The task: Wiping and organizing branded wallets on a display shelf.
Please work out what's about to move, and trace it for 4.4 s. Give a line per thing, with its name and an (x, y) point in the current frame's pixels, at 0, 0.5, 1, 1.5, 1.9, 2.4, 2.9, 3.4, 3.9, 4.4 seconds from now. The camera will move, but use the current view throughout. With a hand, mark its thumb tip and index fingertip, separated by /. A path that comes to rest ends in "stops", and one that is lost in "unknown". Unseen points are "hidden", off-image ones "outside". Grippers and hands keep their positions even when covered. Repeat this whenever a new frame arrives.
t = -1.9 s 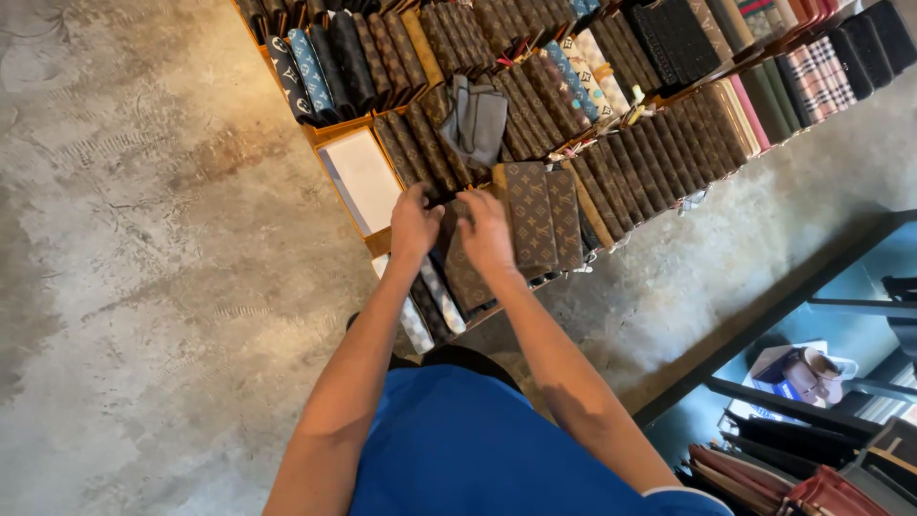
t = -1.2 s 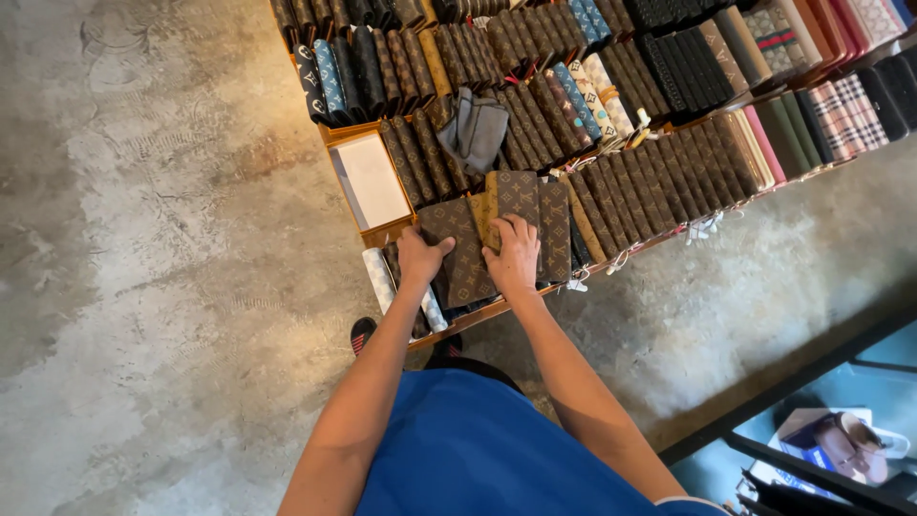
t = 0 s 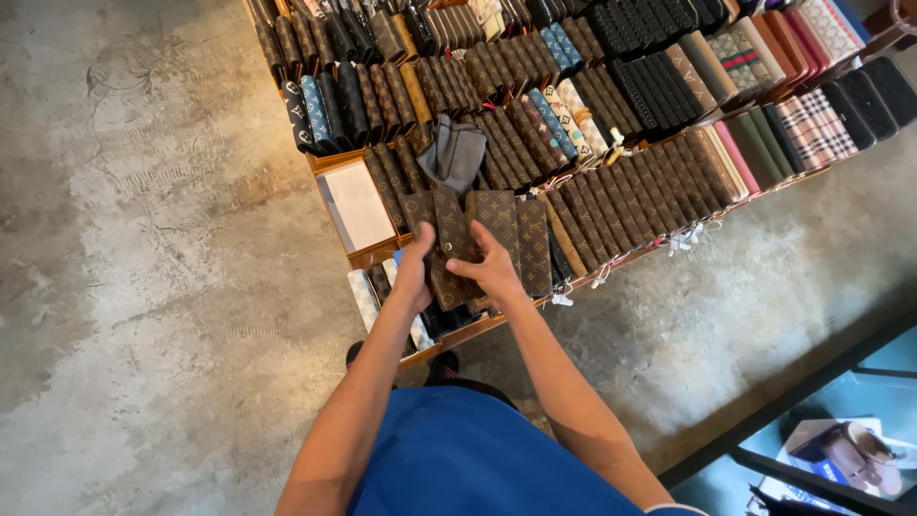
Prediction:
dark brown monogram wallet: (443, 247) (453, 249) (427, 254) (444, 246) (433, 238) (358, 208) (351, 200) (351, 196) (332, 181) (328, 204)
brown wallet with tan flap: (494, 222) (494, 222) (492, 231) (494, 231) (451, 227) (368, 199) (367, 193) (368, 192) (348, 176) (347, 199)
tan wallet with brown flap: (490, 247) (490, 247) (490, 247) (490, 247) (490, 247) (490, 247) (490, 247) (490, 247) (490, 247) (473, 236)
left hand: (416, 225)/(447, 224) (451, 244)/(440, 226) (420, 247)/(413, 234) (424, 230)/(433, 225) (410, 229)/(412, 220) (345, 195)/(331, 193) (339, 180)/(322, 179) (332, 173)/(322, 179) (357, 180)/(328, 156) (445, 245)/(440, 229)
right hand: (450, 265)/(471, 223) (453, 267)/(462, 227) (465, 264)/(496, 208) (511, 247)/(487, 213) (448, 243)/(447, 208) (355, 202)/(356, 170) (350, 187)/(354, 159) (346, 192)/(357, 162) (366, 196)/(370, 158) (458, 278)/(462, 219)

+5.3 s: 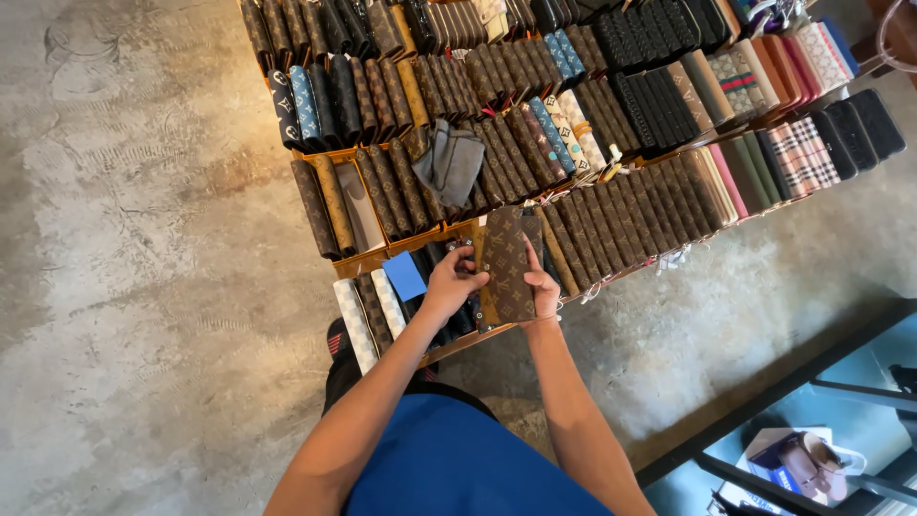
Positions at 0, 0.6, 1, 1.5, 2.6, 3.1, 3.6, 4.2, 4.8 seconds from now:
dark brown monogram wallet: (315, 209) (315, 209) (315, 209) (315, 209) (315, 209) (315, 209) (315, 209) (336, 212) (337, 211)
brown wallet with tan flap: (335, 205) (335, 205) (335, 205) (335, 205) (335, 205) (335, 205) (335, 205) (359, 217) (357, 214)
tan wallet with brown flap: (506, 264) (453, 260) (452, 260) (407, 239) (352, 172) (347, 175) (334, 167) (347, 180) (347, 180)
brown wallet with tan flap and tag: (533, 241) (510, 245) (533, 255) (441, 237) (389, 179) (376, 176) (371, 184) (367, 176) (362, 170)
left hand: (487, 273)/(475, 251) (465, 258)/(452, 245) (459, 259)/(449, 247) (419, 241)/(397, 229) (364, 179)/(350, 151) (358, 188)/(338, 151) (350, 185)/(311, 143) (319, 178)/(316, 182) (324, 181)/(322, 185)
right hand: (531, 276)/(518, 233) (479, 279)/(525, 233) (538, 276)/(541, 232) (438, 260)/(441, 215) (379, 191)/(392, 155) (367, 189)/(381, 151) (365, 202)/(375, 164) (370, 193)/(371, 157) (357, 178)/(369, 151)

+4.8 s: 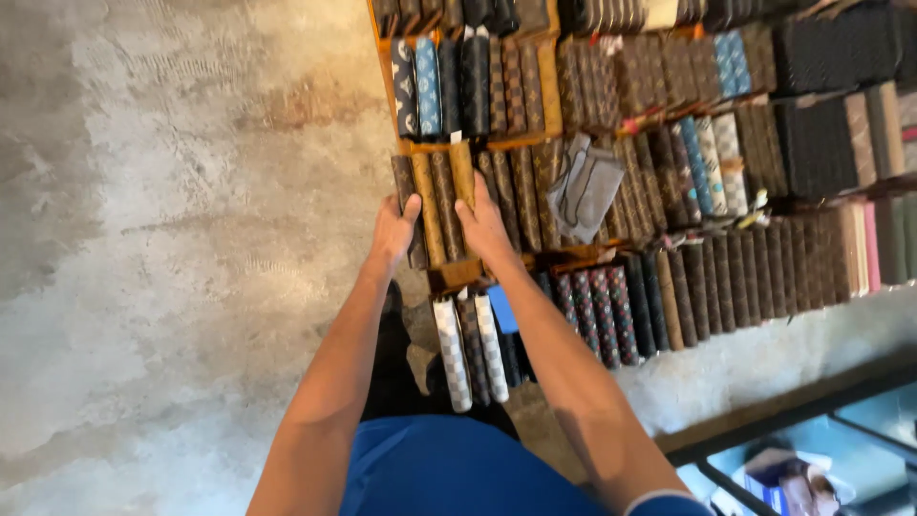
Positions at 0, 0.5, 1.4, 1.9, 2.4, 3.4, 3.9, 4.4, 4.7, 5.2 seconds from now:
dark brown monogram wallet: (408, 205) (406, 207) (415, 216) (417, 227) (413, 229) (421, 251) stops
brown wallet with tan flap: (428, 209) (425, 208) (435, 218) (437, 231) (441, 243) stops
tan wallet with brown flap: (447, 206) (443, 203) (453, 215) (456, 230) (462, 237) stops
brown wallet with tan flap and tag: (464, 193) (460, 192) (465, 198) (472, 222) (480, 232) stops
gray cleaning cloth: (585, 188) (585, 188) (585, 188) (585, 188) (585, 188) (585, 188) (585, 188) (587, 208) (584, 198) (470, 255)
left hand: (415, 196)/(407, 190) (394, 189)/(409, 178) (404, 203)/(413, 196) (408, 217)/(401, 205) (421, 230)/(390, 213) (515, 273)/(504, 249) (508, 259)/(505, 242) (562, 259)/(561, 234) (586, 255)/(590, 226) (484, 251)/(470, 237)
right hand: (458, 203)/(476, 169) (451, 198)/(471, 167) (472, 215)/(474, 182) (475, 234)/(478, 215) (524, 284)/(528, 265) (581, 294)/(573, 279) (580, 278)/(575, 254) (606, 275)/(616, 263) (617, 272)/(625, 254) (539, 256)/(545, 231)

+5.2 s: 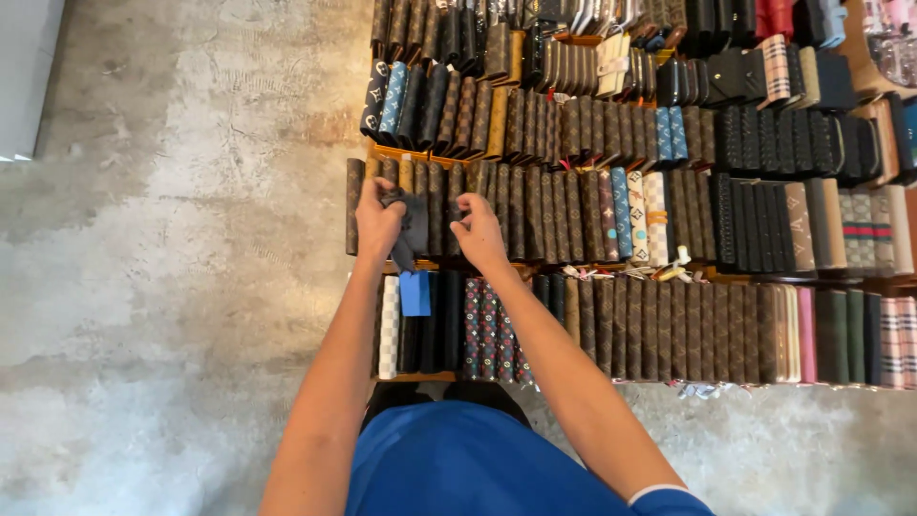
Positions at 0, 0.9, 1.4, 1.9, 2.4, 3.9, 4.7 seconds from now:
gray cleaning cloth: (407, 226) (432, 202) (457, 200) (548, 250) (556, 286) (574, 261) (582, 294)
brown monogram long wallet: (421, 179) (429, 230) (458, 239) (551, 202) (624, 268) (642, 300) (648, 342)
left hand: (401, 204)/(392, 190) (429, 177)/(416, 158) (461, 158)/(440, 142) (538, 279)/(534, 236) (567, 327)/(572, 298) (611, 311)/(608, 285) (592, 285)/(602, 282)
right hand: (453, 224)/(460, 201) (442, 229)/(440, 196) (434, 226)/(474, 172) (593, 226)/(526, 193) (666, 272)/(608, 233) (655, 296)/(633, 281) (642, 305)/(627, 293)

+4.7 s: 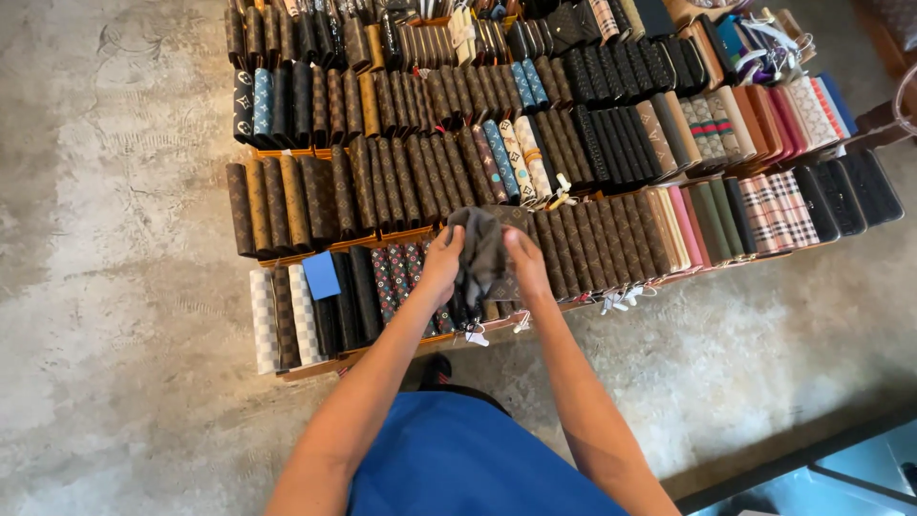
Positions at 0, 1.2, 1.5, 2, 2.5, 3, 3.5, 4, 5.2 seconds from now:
gray cleaning cloth: (481, 255) (484, 240) (481, 219) (490, 221) (499, 219) (496, 219) (464, 259) (466, 239) (332, 227)
left hand: (460, 227)/(472, 224) (474, 215)/(477, 183) (458, 196)/(461, 181) (464, 186)/(455, 160) (462, 215)/(473, 202) (496, 271)/(480, 224) (466, 238)/(469, 222) (444, 240)/(450, 219) (325, 224)/(327, 218)
right hand: (510, 234)/(500, 230) (517, 228)/(513, 220) (508, 244)/(528, 229) (502, 216)/(513, 207) (525, 210)/(508, 188) (518, 202)/(509, 176) (482, 250)/(475, 208) (476, 237)/(490, 221) (340, 220)/(340, 205)

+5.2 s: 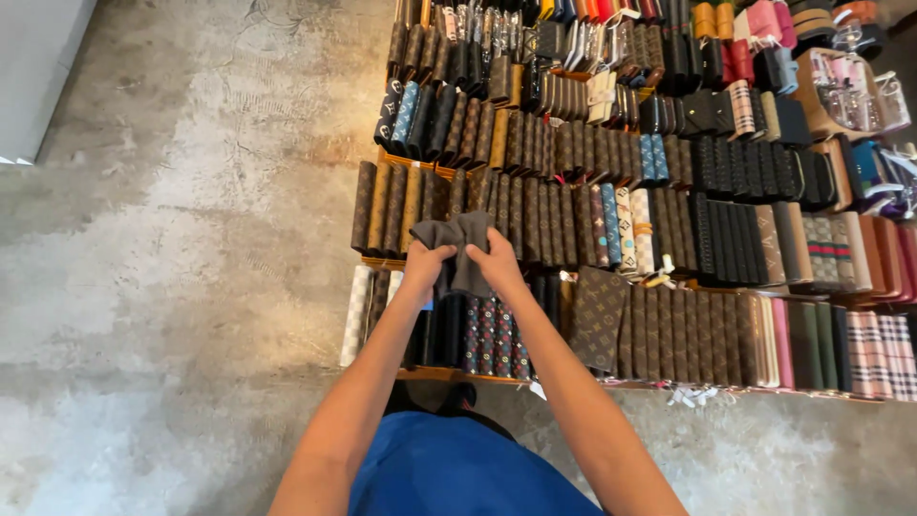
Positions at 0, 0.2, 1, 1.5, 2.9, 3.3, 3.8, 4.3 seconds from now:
gray cleaning cloth: (457, 251) (422, 220) (388, 196) (423, 187) (622, 242) (610, 222) (645, 258) (622, 279)
brown monogram snap wallet: (433, 198) (433, 198) (441, 216) (458, 199) (590, 282) (602, 264) (599, 300) (643, 273)
left hand: (453, 247)/(454, 241) (417, 219)/(416, 206) (381, 188)/(380, 184) (424, 205)/(423, 187) (604, 279)/(622, 238) (605, 246)/(608, 226) (635, 278)/(651, 247) (586, 304)/(624, 270)
right hand: (468, 247)/(469, 231) (446, 216)/(456, 201) (425, 170)/(437, 160) (459, 154)/(470, 136) (632, 264)/(587, 246) (640, 274)/(615, 258) (652, 285)/(610, 260) (698, 270)/(662, 243)

